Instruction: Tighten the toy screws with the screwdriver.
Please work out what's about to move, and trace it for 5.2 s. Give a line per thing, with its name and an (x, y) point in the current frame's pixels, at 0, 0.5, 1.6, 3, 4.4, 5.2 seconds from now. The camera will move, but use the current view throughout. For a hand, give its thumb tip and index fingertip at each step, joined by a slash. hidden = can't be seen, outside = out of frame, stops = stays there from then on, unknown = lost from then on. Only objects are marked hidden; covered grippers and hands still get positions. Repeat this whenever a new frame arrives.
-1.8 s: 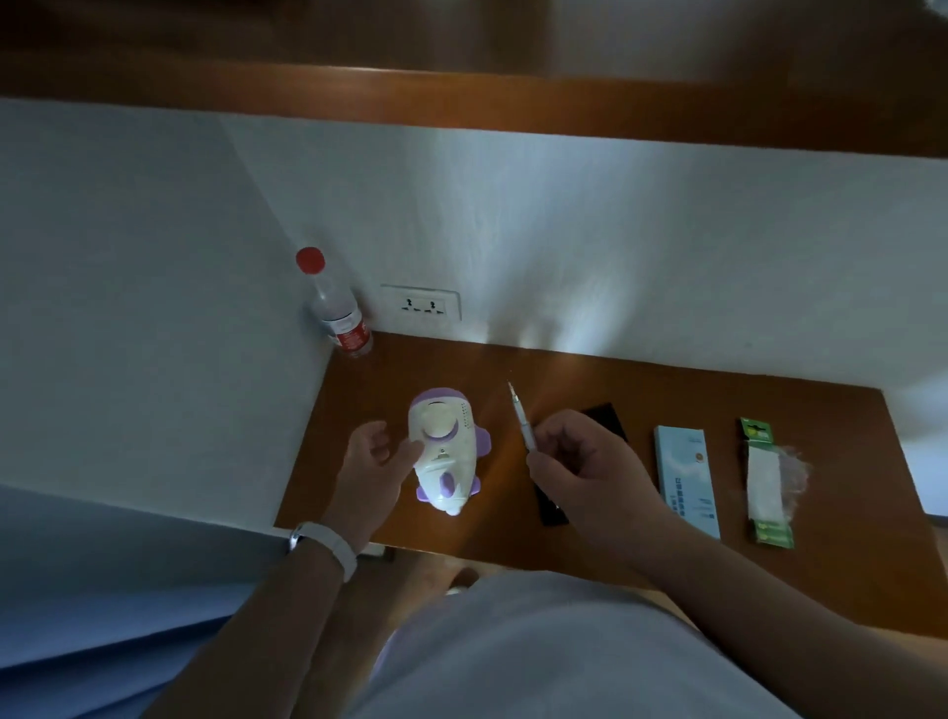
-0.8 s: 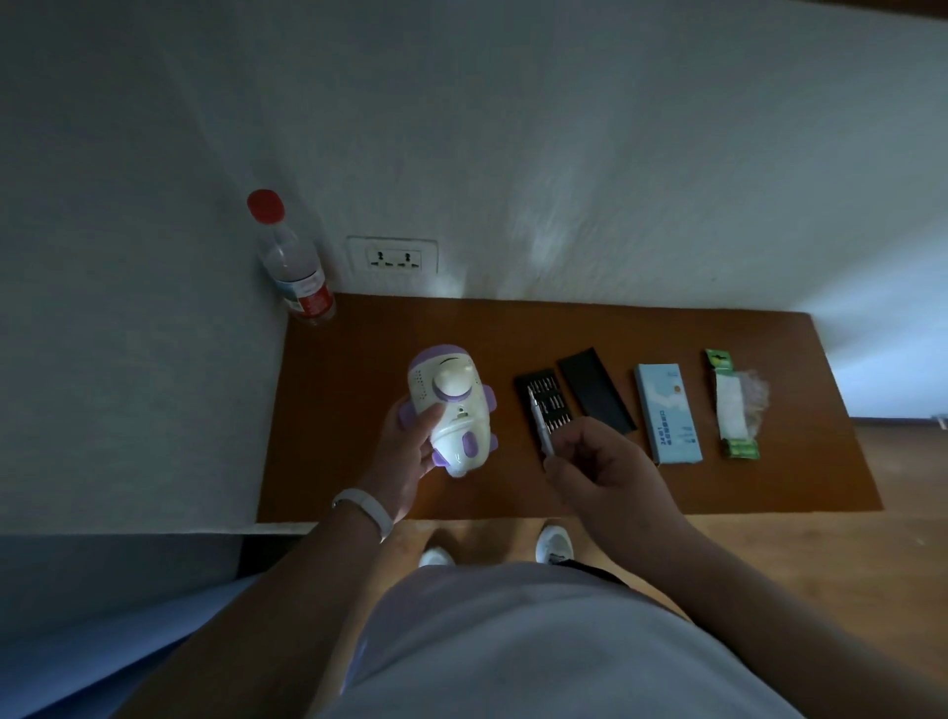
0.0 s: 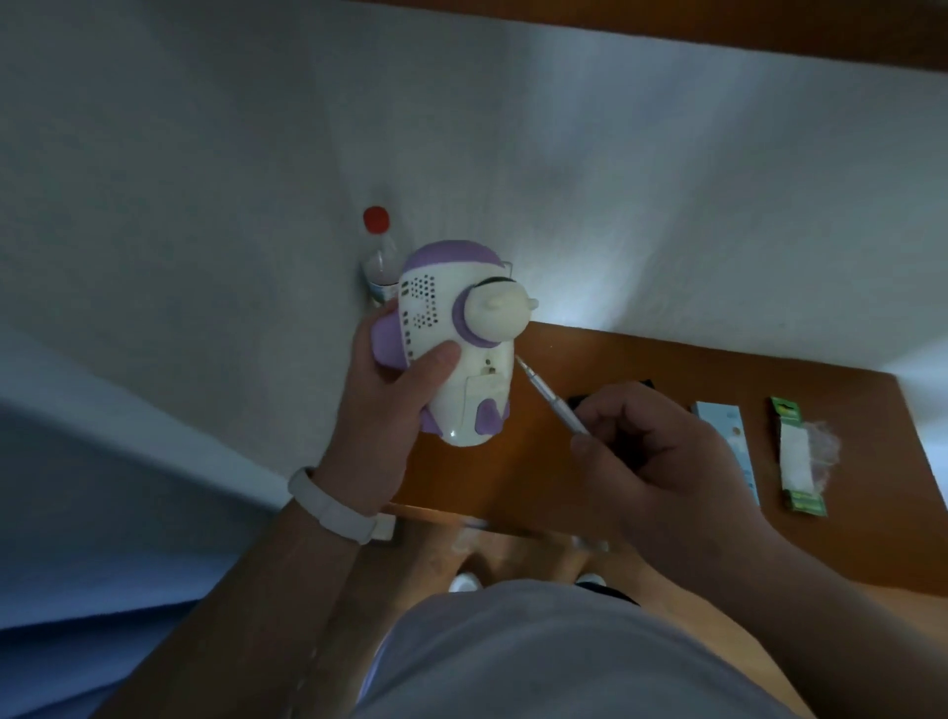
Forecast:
white and purple toy airplane: (456, 340) (443, 331) (552, 306) (497, 346) (513, 334) (559, 315)
silver screwdriver handle: (560, 406) (580, 421) (662, 386) (617, 406) (633, 388) (669, 368)
small screwdriver bit: (521, 363) (506, 378) (594, 354) (548, 388) (563, 371) (606, 350)
left hand: (465, 337)/(424, 299) (446, 345)/(379, 278) (564, 326)/(491, 245) (514, 366)/(456, 288) (542, 347)/(467, 275) (580, 321)/(507, 253)
right hand: (561, 439)/(568, 442) (583, 441)/(582, 449) (653, 393)/(663, 403) (602, 416)/(600, 409) (609, 393)/(617, 394) (655, 371)/(655, 370)

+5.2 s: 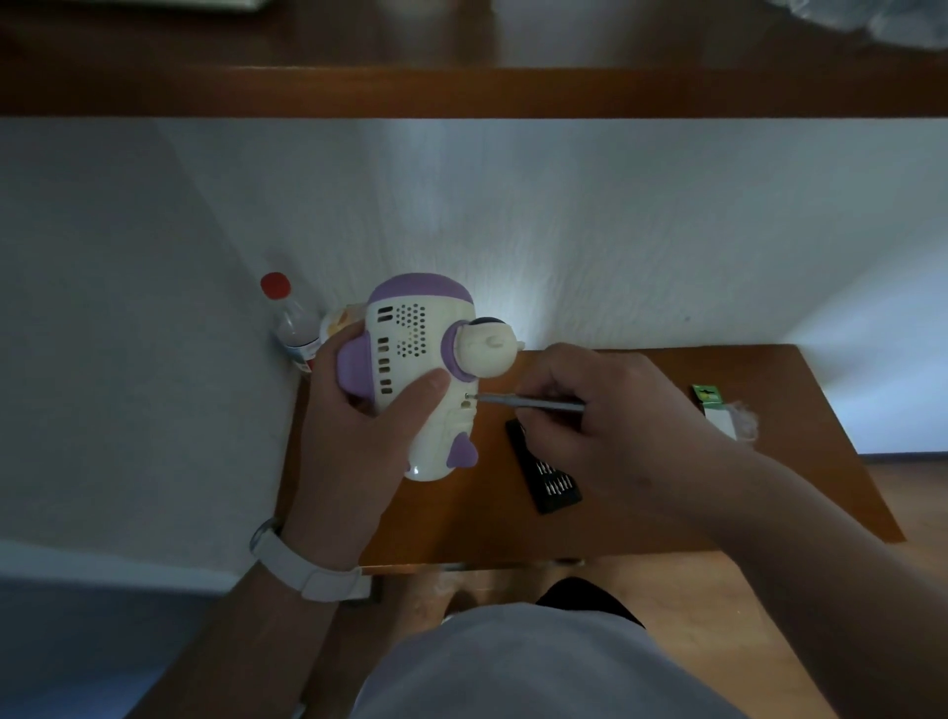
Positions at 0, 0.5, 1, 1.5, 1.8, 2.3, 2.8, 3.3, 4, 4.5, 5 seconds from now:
white and purple toy airplane: (422, 372) (385, 364) (337, 375) (322, 385) (321, 395) (331, 399) (346, 393) (370, 398) (369, 410) (381, 417) (421, 437)
silver screwdriver handle: (536, 403) (508, 395) (470, 403) (456, 412) (455, 419) (461, 421) (470, 416) (477, 418) (487, 425) (492, 431) (502, 429)
small screwdriver bit: (476, 396) (443, 388) (402, 397) (385, 408) (384, 417) (394, 419) (406, 413) (419, 420) (424, 426) (432, 433) (469, 426)
left hand: (439, 376)/(376, 315) (416, 363)/(341, 306) (371, 372)/(295, 315) (351, 380)/(272, 319) (339, 402)/(275, 333) (350, 403)/(291, 339) (365, 396)/(307, 335) (387, 400)/(331, 340) (391, 414)/(336, 359) (407, 415)/(345, 369) (420, 428)/(398, 409)
right hand: (523, 409)/(524, 407) (496, 402)/(492, 389) (453, 415)/(445, 394) (425, 428)/(428, 400) (425, 426)/(438, 420) (431, 430)/(441, 421) (437, 440)/(443, 407) (443, 407)/(463, 420) (446, 426)/(460, 423) (454, 427)/(480, 443) (508, 405)/(526, 447)

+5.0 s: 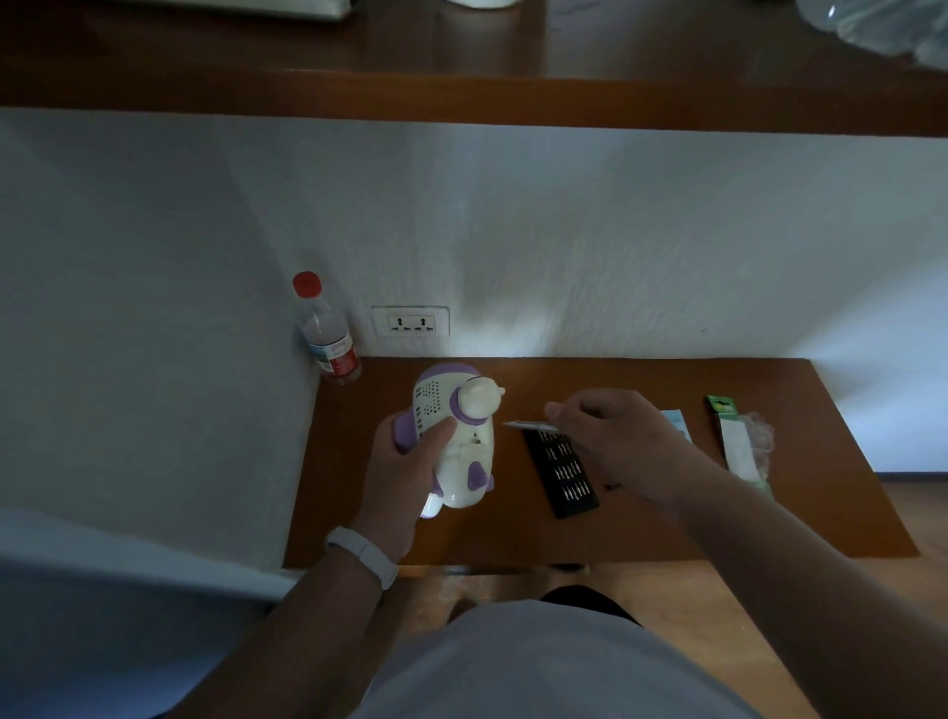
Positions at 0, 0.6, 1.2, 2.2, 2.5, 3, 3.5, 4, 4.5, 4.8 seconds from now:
white and purple toy airplane: (452, 436) (458, 452) (451, 452) (439, 451) stops
silver screwdriver handle: (541, 427) (555, 426) (547, 430) (586, 426) (607, 405) (661, 403) (692, 404) (674, 421) (569, 465) (559, 465)
small screwdriver bit: (508, 424) (532, 415) (525, 415) (561, 414) (584, 386) (629, 359) (699, 372) (693, 397) (624, 433) (595, 443)
left hand: (452, 426)/(427, 407) (456, 441)/(442, 437) (443, 445)/(427, 437) (457, 452)/(453, 440) (597, 418)/(613, 402) (651, 387)/(661, 387) (691, 403)/(703, 403) (669, 433)/(684, 433) (568, 459)/(569, 459) (558, 456)/(557, 457)
right hand: (547, 404)/(565, 446) (565, 438)/(564, 450) (562, 437)/(548, 453) (598, 431)/(588, 450) (621, 414)/(610, 432) (675, 391)/(671, 410) (698, 381)/(690, 385) (691, 378)/(689, 386) (630, 430)/(625, 433) (594, 436)/(589, 440)

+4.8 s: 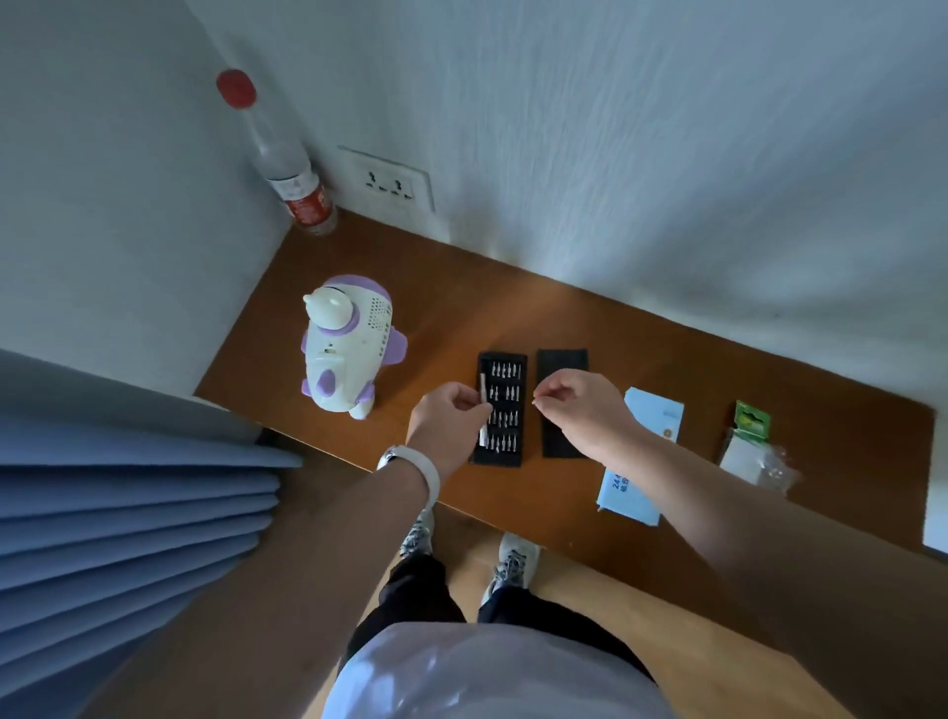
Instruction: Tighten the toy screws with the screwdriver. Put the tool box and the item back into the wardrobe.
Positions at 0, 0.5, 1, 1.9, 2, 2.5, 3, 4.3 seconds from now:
silver screwdriver handle: (483, 409) (481, 399) (479, 403) (476, 388) (474, 388) (450, 374) (424, 382) (514, 379)
small screwdriver bit: (535, 402) (505, 390) hidden hidden hidden hidden hidden hidden
black tray of screwdriver bits: (501, 408) (501, 408) (501, 408) (499, 405) (498, 407) (482, 390) (457, 394) (527, 377)
black tool case sleeve: (563, 400) (563, 400) (563, 400) (563, 400) (563, 400) (563, 400) (565, 401) (635, 422)
left hand: (487, 399)/(485, 399) (485, 392)/(478, 393) (477, 394)/(472, 383) (487, 392)/(472, 377) (485, 391)/(470, 374) (463, 376)/(451, 356) (435, 378)/(431, 360) (528, 371)/(520, 353)
right hand: (538, 393)/(531, 396) (511, 382)/(501, 386) (504, 384)/(504, 377) (495, 385)/(511, 363) (495, 383)/(512, 359) (541, 362)/(548, 367) (529, 416)/(581, 396) (662, 406)/(624, 410)

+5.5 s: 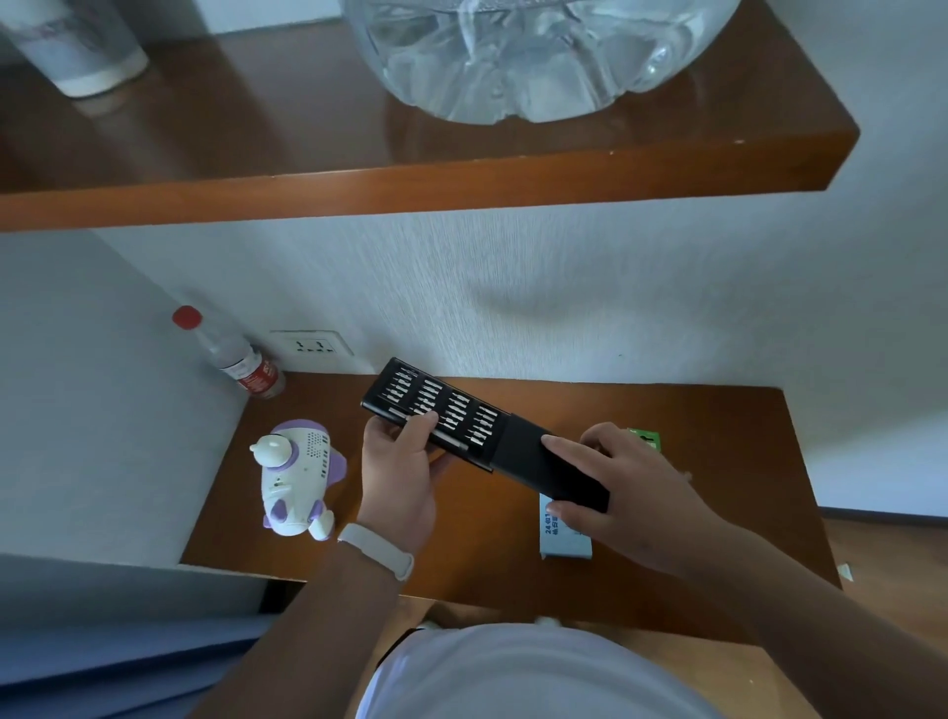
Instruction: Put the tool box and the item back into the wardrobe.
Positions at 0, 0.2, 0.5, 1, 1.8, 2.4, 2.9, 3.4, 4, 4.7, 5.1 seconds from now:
silver screwdriver handle: (430, 430) (433, 430) (434, 431) (426, 445) (452, 467) hidden hidden hidden hidden hidden hidden
black tray of screwdriver bits: (434, 414) (436, 414) (440, 416) (430, 428) (452, 446) (451, 461) (443, 468) (434, 465) hidden hidden hidden
black tool case sleeve: (550, 464) (552, 466) (555, 474) (542, 489) (542, 500) (538, 497) (546, 469) (542, 453) (479, 469) (525, 438) (505, 440)
left hand: (430, 414)/(417, 404) (433, 412)/(418, 402) (436, 415)/(421, 407) (426, 426)/(408, 419) (455, 451)/(435, 428) (466, 474)/(446, 444) (443, 456)/(430, 432) (438, 451)/(423, 429) (464, 458)/(442, 438) (505, 441)/(493, 416) (515, 444)/(514, 423)
right hand: (552, 505)/(545, 431) (551, 506)/(545, 430) (557, 518)/(548, 441) (546, 533)/(546, 463) (551, 540)/(540, 463) (537, 532)/(523, 458) (554, 494)/(558, 417) (560, 440)/(576, 412) (502, 453)/(523, 423) (565, 437)/(579, 429) (531, 465)/(542, 482)

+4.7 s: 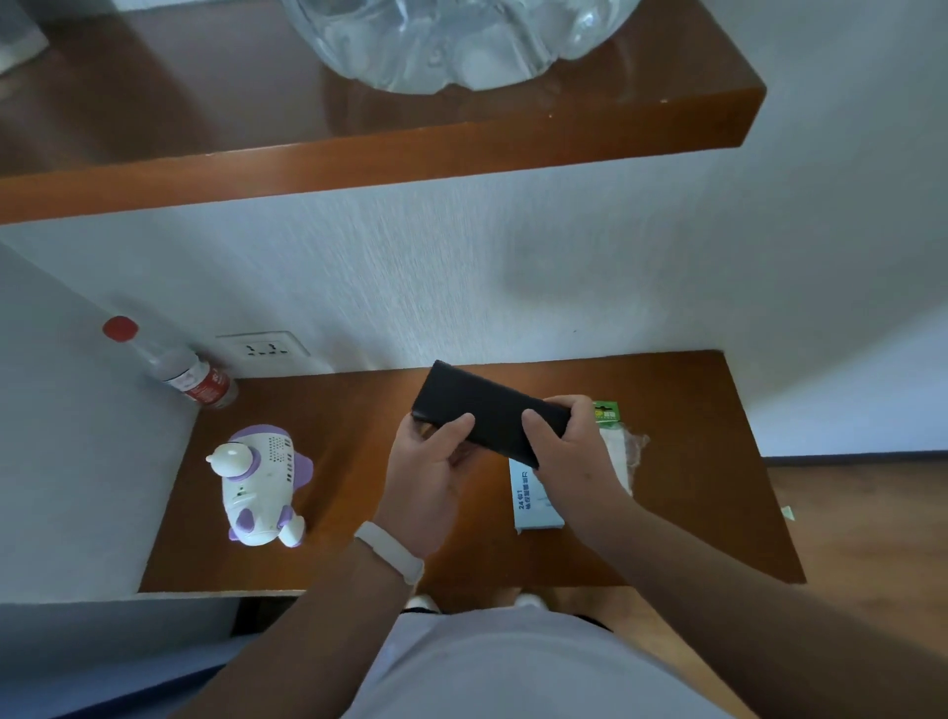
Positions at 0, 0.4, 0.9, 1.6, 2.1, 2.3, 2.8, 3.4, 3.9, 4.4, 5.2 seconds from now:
black tool case sleeve: (490, 415) (474, 421) (428, 433) (429, 432) (421, 428) (413, 428) (417, 425) (412, 428) (410, 433) (402, 440) (553, 492)
light blue cardboard box: (533, 489) (533, 489) (533, 489) (533, 489) (533, 489) (533, 489) (533, 489) (528, 471) (533, 480) (532, 481) (641, 545)
green and white battery package: (615, 451) (615, 451) (600, 453) (591, 446) (522, 446) (522, 445) (524, 451) (518, 445) (523, 454) (529, 455) (678, 554)
left hand: (471, 420)/(457, 399) (481, 424)/(478, 404) (434, 434)/(433, 416) (436, 431)/(433, 413) (427, 430)/(425, 410) (419, 430)/(418, 412) (422, 427)/(422, 408) (416, 428)/(414, 409) (413, 433)/(414, 414) (408, 438)/(410, 418) (560, 497)/(580, 464)
right hand: (528, 411)/(541, 402) (499, 441)/(510, 457) (587, 472)/(629, 463) (568, 482)/(619, 472) (500, 475)/(551, 463) (495, 471)/(549, 466) (511, 491)/(558, 480) (496, 486)/(553, 471) (510, 499)/(544, 477) (506, 496)/(541, 472) (621, 600)/(648, 567)

